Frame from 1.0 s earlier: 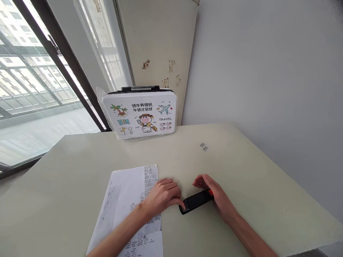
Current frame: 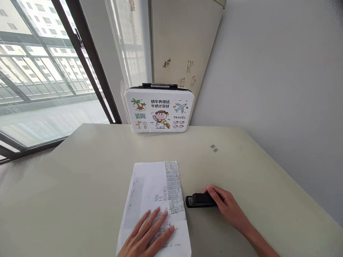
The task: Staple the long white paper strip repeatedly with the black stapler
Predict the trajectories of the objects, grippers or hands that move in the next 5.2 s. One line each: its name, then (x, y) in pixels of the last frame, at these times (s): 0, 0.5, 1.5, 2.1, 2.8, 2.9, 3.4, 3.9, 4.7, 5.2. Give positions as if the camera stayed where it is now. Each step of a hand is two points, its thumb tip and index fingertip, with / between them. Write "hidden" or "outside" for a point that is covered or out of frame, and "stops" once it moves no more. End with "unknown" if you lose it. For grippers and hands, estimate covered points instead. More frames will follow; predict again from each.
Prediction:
black stapler: (204, 200) (207, 202) (194, 203) (222, 201) (205, 202) (206, 201) (240, 183) (226, 168) (182, 168) (182, 168)
long white printed paper: (155, 207) (171, 203) (175, 199) (174, 198) (160, 199) (157, 198) (193, 195) (248, 195) (241, 182) (241, 182)
left hand: outside/(174, 229) outside/(192, 224) (191, 237)/(199, 207) (191, 237)/(199, 208) (164, 231)/(175, 211) (154, 223)/(165, 203) (173, 212)/(178, 186) (238, 211)/(233, 187) (161, 162)/(159, 170) (159, 161)/(158, 168)
right hand: (208, 188)/(206, 200) (203, 178)/(197, 178) (185, 182)/(183, 174) (184, 186)/(182, 174) (206, 209)/(199, 196) (211, 206)/(206, 198) (242, 187)/(243, 184) (227, 171)/(227, 169) (193, 162)/(185, 162) (195, 164)/(187, 164)

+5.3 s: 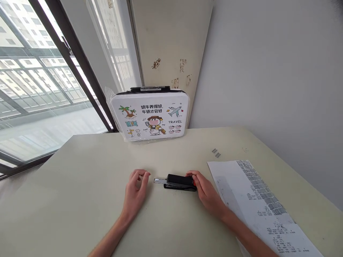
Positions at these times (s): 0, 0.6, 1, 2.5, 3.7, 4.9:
black stapler: (180, 182) (174, 195) (175, 195) (162, 158) stops
small bunch of metal staples: hidden hidden (153, 183) (156, 185) (220, 157) (220, 157)
left hand: (148, 173)/(150, 178) (146, 171)/(160, 174) (151, 176)/(159, 177) (153, 181)/(160, 176) (157, 181)/(165, 179) (152, 178)/(148, 192)
right hand: (195, 177)/(187, 176) (187, 202)/(175, 200) (187, 206)/(174, 207) (165, 158)/(165, 153) (225, 157)/(223, 159) (212, 180)/(212, 188)

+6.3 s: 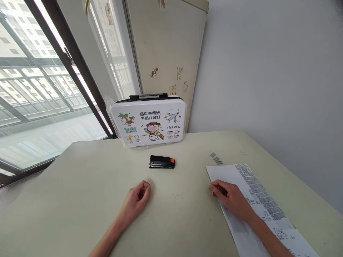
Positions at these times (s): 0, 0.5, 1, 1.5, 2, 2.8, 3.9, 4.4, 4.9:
black stapler: (162, 162) (162, 162) (162, 162) (162, 162) (163, 161) (214, 212) (232, 213) stops
long white printed paper: (253, 207) (253, 207) (216, 216) (171, 222) (155, 221) (159, 220) (159, 223) stops
small bunch of metal staples: (218, 161) (218, 161) (218, 161) (218, 161) (218, 161) (218, 161) (218, 161) (210, 172) (200, 188)
left hand: (150, 187)/(147, 196) (150, 188)/(147, 196) (152, 189)/(149, 197) (164, 215)/(166, 189) (150, 204)/(157, 187) (163, 203)/(168, 192) (210, 188)/(207, 180) (224, 179)/(228, 171) (202, 191)/(204, 189)
right hand: (211, 186)/(212, 194) (235, 194)/(232, 192) (227, 226)/(225, 202) (183, 209)/(182, 187) (165, 163)/(164, 158) (226, 212)/(216, 203) (244, 218)/(238, 208) stops

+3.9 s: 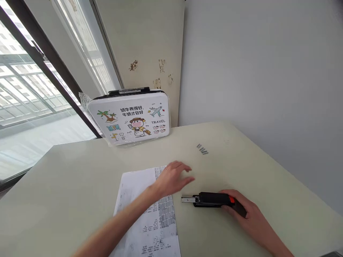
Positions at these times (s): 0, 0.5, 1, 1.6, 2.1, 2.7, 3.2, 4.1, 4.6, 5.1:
black stapler: (214, 200) (216, 199) (216, 200) (217, 199) (216, 199) (210, 198) (196, 199) stops
small bunch of metal staples: (204, 151) (196, 164) (185, 180) (171, 182) (174, 187) (173, 196) (169, 197) stops
left hand: (193, 180)/(191, 172) (208, 169)/(212, 161) (185, 183)/(188, 181) (171, 183)/(175, 181) (177, 192)/(177, 182) (173, 196)/(173, 194) (172, 199)/(173, 197) (171, 202)/(170, 199) stops
right hand: (224, 203)/(219, 194) (224, 202)/(219, 194) (224, 202)/(221, 196) (223, 204)/(219, 195) (224, 203)/(219, 194) (214, 204)/(211, 195) (200, 203)/(198, 198) stops

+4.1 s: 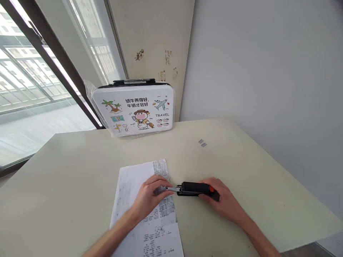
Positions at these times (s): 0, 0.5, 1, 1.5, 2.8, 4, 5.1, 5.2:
black stapler: (197, 189) (197, 189) (197, 189) (197, 188) (191, 190) (189, 194) (198, 197) (197, 196)
long white printed paper: (144, 207) (144, 207) (144, 207) (144, 207) (144, 207) hidden (155, 203) (155, 203)
left hand: (173, 191)/(172, 188) (172, 191)/(171, 188) (173, 193)/(173, 187) (177, 189)/(176, 183) (179, 192)/(175, 197) unknown
right hand: (201, 193)/(198, 187) (201, 193)/(198, 187) (201, 193)/(198, 187) (201, 192)/(198, 186) (202, 171)/(192, 178) (189, 197)/(188, 192) (196, 198)/(193, 194) (196, 192)/(191, 189)

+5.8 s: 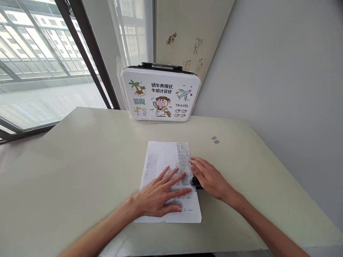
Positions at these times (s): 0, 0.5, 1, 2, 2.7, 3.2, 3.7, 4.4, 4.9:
black stapler: (198, 182) (197, 182) (196, 182) (195, 182) (220, 181) (202, 182) (208, 174) (208, 173) (215, 169)
long white printed paper: (168, 179) (172, 179) (176, 179) (177, 178) (176, 176) (157, 177) (150, 179) (149, 179) (161, 179)
left hand: (182, 212)/(194, 191) (189, 211)/(199, 191) (194, 210)/(203, 191) (196, 209)/(205, 189) (187, 216)/(197, 194) (159, 206)/(171, 191) (136, 187)/(142, 166) (139, 180)/(144, 160) (155, 181)/(159, 162)
right hand: (192, 166)/(187, 161) (192, 167)/(188, 161) (191, 168)/(188, 163) (191, 169)/(188, 164) (189, 170)/(184, 159) (202, 185)/(198, 177) (207, 176)/(206, 172) (208, 175)/(206, 170) (214, 171)/(214, 168)

